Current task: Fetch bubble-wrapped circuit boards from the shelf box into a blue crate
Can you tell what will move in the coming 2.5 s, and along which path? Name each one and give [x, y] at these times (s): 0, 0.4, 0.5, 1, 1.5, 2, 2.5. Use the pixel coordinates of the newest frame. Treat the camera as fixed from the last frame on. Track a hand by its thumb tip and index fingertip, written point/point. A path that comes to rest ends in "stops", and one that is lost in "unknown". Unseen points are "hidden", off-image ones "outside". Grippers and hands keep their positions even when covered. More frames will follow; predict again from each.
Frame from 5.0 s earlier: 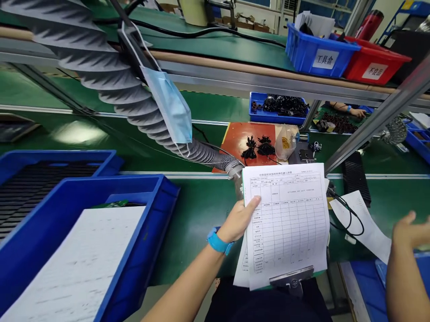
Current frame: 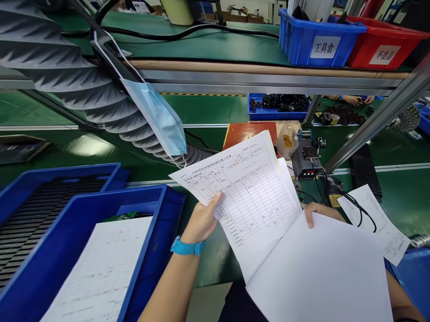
clipboard with printed forms: [269, 219] [264, 220] [263, 218] [268, 217] [268, 222] [248, 236] outside
left hand: [222, 191]/[224, 182] [228, 195]/[228, 189] [227, 196]/[227, 190] [247, 209]/[244, 200] [238, 209]/[246, 209] [221, 221]/[236, 213] [94, 321]/[156, 272]

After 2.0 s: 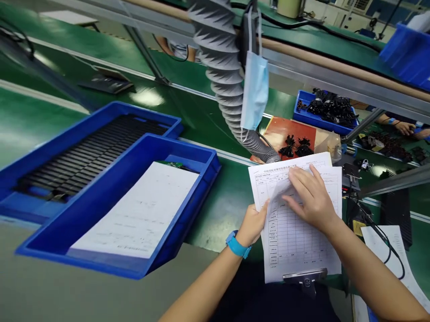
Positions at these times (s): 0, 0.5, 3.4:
clipboard with printed forms: [299, 222] [205, 277] [241, 241]
left hand: [273, 199]/[279, 197] [169, 236]/[206, 219] [200, 198]/[208, 168]
right hand: [284, 197]/[284, 174] [208, 261]/[180, 262] [303, 289]/[293, 273]

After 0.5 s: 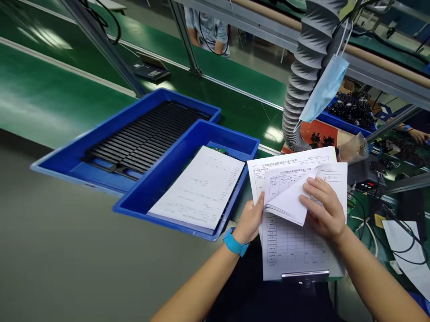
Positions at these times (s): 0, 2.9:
clipboard with printed forms: [302, 219] [319, 200]
left hand: [265, 191]/[275, 187] [349, 146]/[316, 137]
right hand: [306, 207]/[300, 200] [350, 250]/[337, 240]

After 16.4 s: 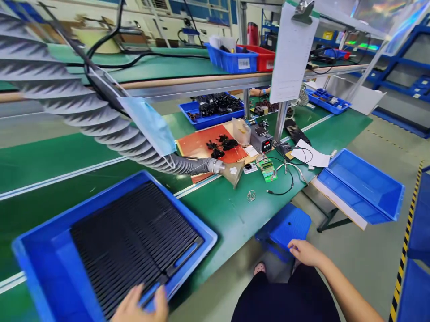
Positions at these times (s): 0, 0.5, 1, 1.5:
right hand: [291, 248]/[287, 248] [314, 228]/[310, 230] [324, 211]/[323, 215] unknown

